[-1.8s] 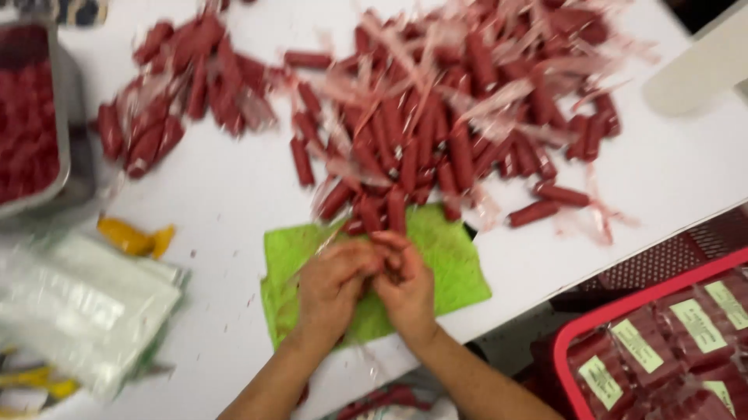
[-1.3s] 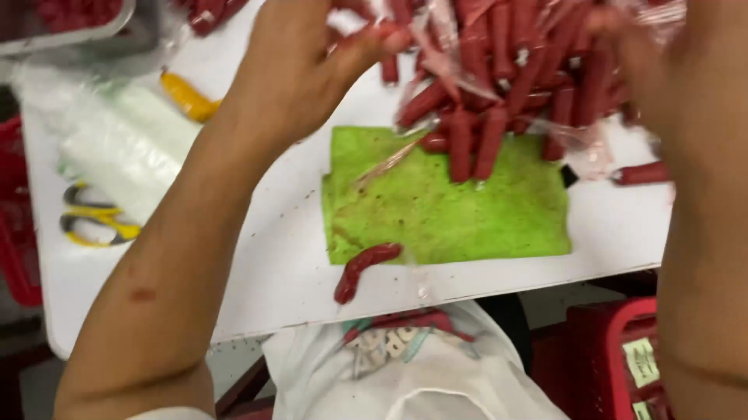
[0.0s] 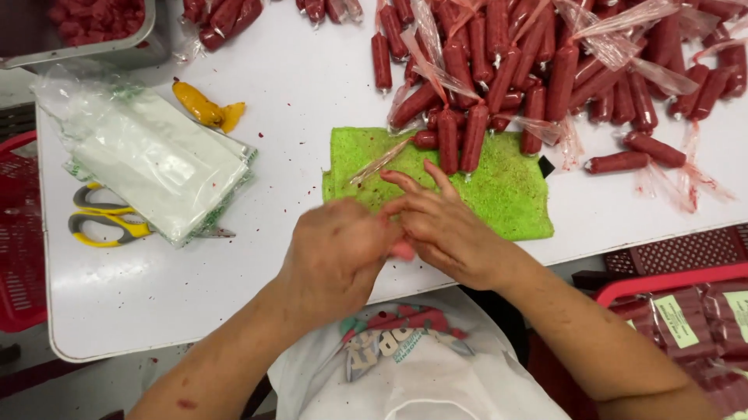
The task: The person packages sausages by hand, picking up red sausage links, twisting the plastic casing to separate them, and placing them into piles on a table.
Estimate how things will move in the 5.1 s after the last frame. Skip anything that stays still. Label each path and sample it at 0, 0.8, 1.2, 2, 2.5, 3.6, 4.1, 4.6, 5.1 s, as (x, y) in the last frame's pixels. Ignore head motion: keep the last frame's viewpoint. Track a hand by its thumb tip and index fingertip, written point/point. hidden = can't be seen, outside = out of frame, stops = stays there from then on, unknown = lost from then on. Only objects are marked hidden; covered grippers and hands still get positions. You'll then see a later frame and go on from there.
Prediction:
red sausage in plastic casing: (392, 239) (383, 325) (414, 248) (436, 209) outside hidden hidden hidden hidden
red sausage in plastic casing: hidden hidden hidden outside outside (357, 253) (417, 326) (399, 156) (409, 189)
left hand: (402, 241)/(402, 236) (385, 291)/(395, 290) (400, 228)/(390, 227) (421, 193)/(435, 195) (253, 16)/(225, 8) (354, 232)/(353, 244) (377, 328)/(391, 332) (407, 215)/(408, 224) (417, 208)/(399, 202)
right hand: (400, 240)/(389, 236) (430, 292)/(429, 305) (417, 233)/(410, 242) (418, 207)/(418, 200) (483, 38)/(484, 23) (383, 232)/(378, 233) (433, 319)/(422, 335) (416, 192)/(409, 198) (412, 206)/(406, 195)

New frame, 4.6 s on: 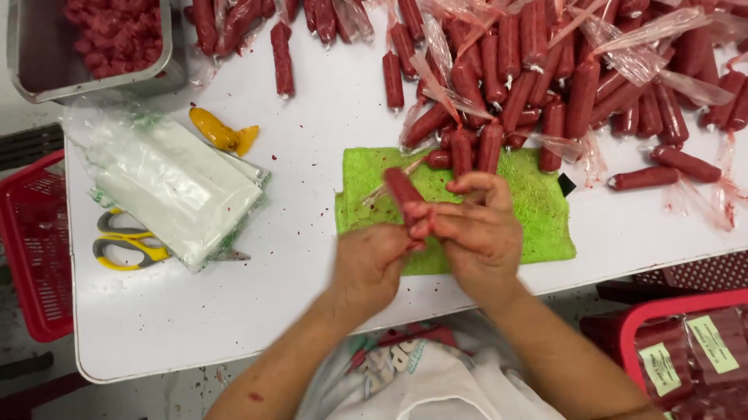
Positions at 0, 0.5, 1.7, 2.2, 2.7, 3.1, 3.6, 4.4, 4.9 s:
red sausage in plastic casing: (406, 196) (417, 224) hidden hidden hidden hidden hidden hidden hidden
red sausage in plastic casing: (283, 60) (283, 60) (300, 152) (349, 306) (383, 247) (372, 271) (388, 300) (291, 259) (143, 272)
left hand: (417, 243)/(419, 251) (428, 235)/(410, 228) (347, 121)/(361, 124) (407, 229)/(420, 220) (392, 172)/(405, 188) (360, 305)/(357, 275) (426, 295)/(417, 274) (337, 278)/(337, 227) (212, 263)/(217, 260)
right hand: (425, 222)/(418, 229) (422, 233)/(416, 222) (385, 144)/(356, 85) (455, 205)/(423, 194) (415, 242)/(406, 256) (407, 276)/(395, 267) (466, 275)/(436, 251) (300, 255)/(303, 251) outside

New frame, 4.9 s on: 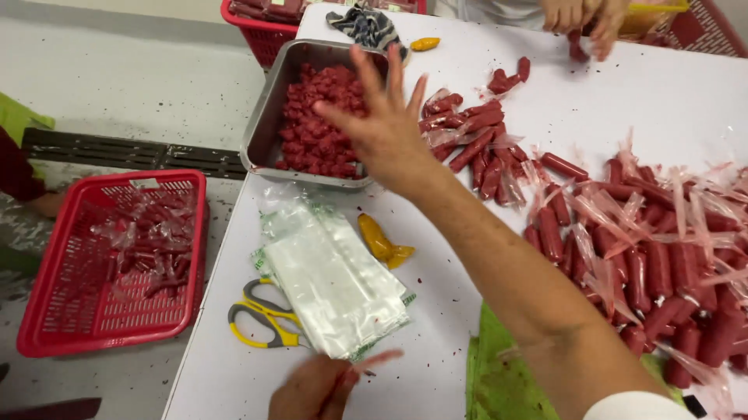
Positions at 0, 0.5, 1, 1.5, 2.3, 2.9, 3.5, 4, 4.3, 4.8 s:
red sausage in plastic casing: (341, 385) (512, 399) (549, 404) (555, 383) (576, 385) (590, 396) (715, 281) (731, 287) stops
red sausage in plastic casing: hidden hidden hidden hidden hidden hidden hidden (481, 231) (493, 231) (554, 362)
left hand: (349, 373)/(351, 370) (511, 373)/(512, 369) outside outside outside/(570, 360) (631, 411)/(635, 407) (443, 210)/(455, 193) (432, 207)/(448, 169) (490, 240)/(481, 228) (544, 366)/(546, 338)
right hand: (357, 130)/(325, 117) (548, 406)/(506, 403) outside outside (579, 404)/(583, 393) (593, 403)/(596, 373) (719, 311)/(712, 301) (594, 376)/(577, 354) outside/(566, 394) (727, 374)/outside

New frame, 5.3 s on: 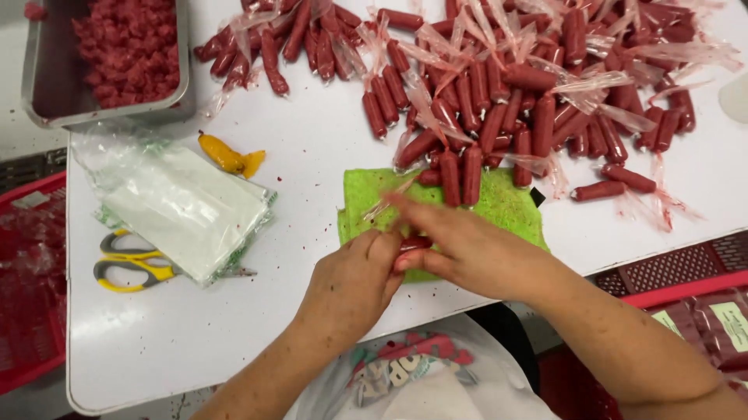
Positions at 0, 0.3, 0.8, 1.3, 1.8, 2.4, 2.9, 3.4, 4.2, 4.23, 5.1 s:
red sausage in plastic casing: (409, 246) (373, 261) (272, 284) (164, 288) (275, 210) (423, 256) (431, 241) (432, 205) (416, 76) stops
red sausage in plastic casing: (272, 63) (272, 63) (272, 63) (272, 63) (272, 63) (272, 63) (272, 63) (272, 63) (280, 38) (282, 46) (418, 266)
left hand: (406, 265)/(395, 245) (378, 268)/(365, 263) (312, 316)/(317, 264) (212, 274)/(223, 269) (300, 210)/(305, 205) (393, 299)/(398, 311) (409, 249)/(407, 254) (432, 249)/(400, 221) (283, 56)/(283, 64) (294, 63)/(293, 69) (346, 303)/(366, 296)
right hand: (400, 267)/(394, 207) (406, 246)/(396, 257) (322, 259)/(327, 262) (94, 5)/(56, 4) (319, 222)/(302, 232) (432, 280)/(424, 292) (428, 251)/(423, 256) (406, 229)/(407, 214) (464, 106)/(463, 72) (455, 125)/(447, 101) (413, 269)/(406, 274)

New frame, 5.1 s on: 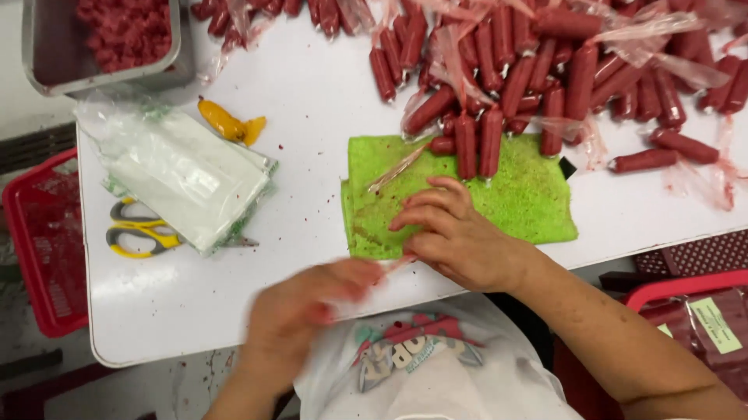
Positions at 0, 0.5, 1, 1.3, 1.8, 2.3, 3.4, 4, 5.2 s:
red sausage in plastic casing: (415, 247) (421, 354) (420, 236) (423, 225) (419, 205) (421, 201) (423, 105) hidden hidden
red sausage in plastic casing: hidden hidden hidden hidden hidden hidden (362, 184) (416, 217) (251, 242)
left hand: (329, 288)/(356, 279) (416, 323)/(408, 330) (392, 228)/(395, 227) (434, 234)/(415, 218) (422, 227)/(407, 193) (404, 196)/(415, 198) (342, 205)/(347, 191) (408, 229)/(411, 226) (271, 247)/(272, 205)
right hand: (411, 250)/(406, 253) (456, 335)/(456, 349) (425, 219)/(416, 234) (429, 224)/(419, 220) (409, 207)/(408, 206) (398, 205)/(418, 182) (391, 134)/(363, 128) (468, 203)/(471, 134) (235, 233)/(232, 228)

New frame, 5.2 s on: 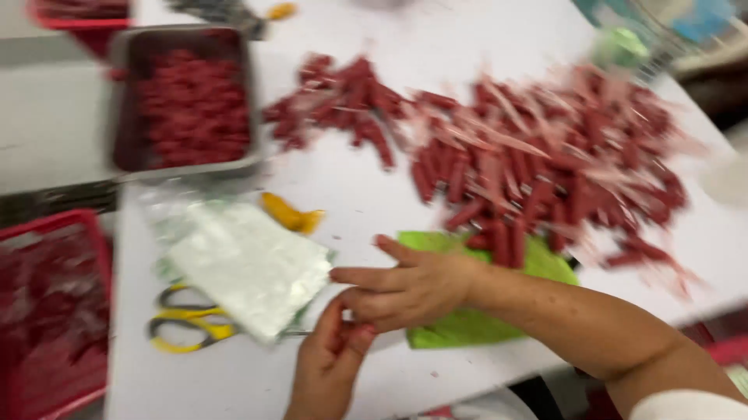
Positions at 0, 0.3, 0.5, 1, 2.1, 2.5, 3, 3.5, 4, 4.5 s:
red sausage in plastic casing: (346, 330) (279, 370) (225, 305) (398, 352) (482, 313) (477, 296) (491, 242) (485, 183) stops
red sausage in plastic casing: (380, 142) (380, 142) (380, 142) (380, 142) (380, 142) (380, 142) (380, 142) (426, 231) (418, 275) (452, 317)
left hand: (363, 335)/(354, 294) (278, 346)/(283, 350) (237, 284)/(243, 272) (392, 347)/(394, 331) (502, 322)/(491, 301) (486, 300)/(458, 275) (441, 194)/(440, 191) (436, 226)/(434, 217) (428, 239)/(436, 262) (455, 294)/(445, 313)
right hand: (369, 322)/(356, 316) (228, 106)/(199, 115) (237, 201)/(171, 208) (445, 305)/(443, 311) (503, 311)/(500, 323) (470, 293)/(480, 282) (494, 227)/(490, 229) (491, 226)/(471, 200) (522, 234)/(517, 211) (482, 286)/(477, 296)

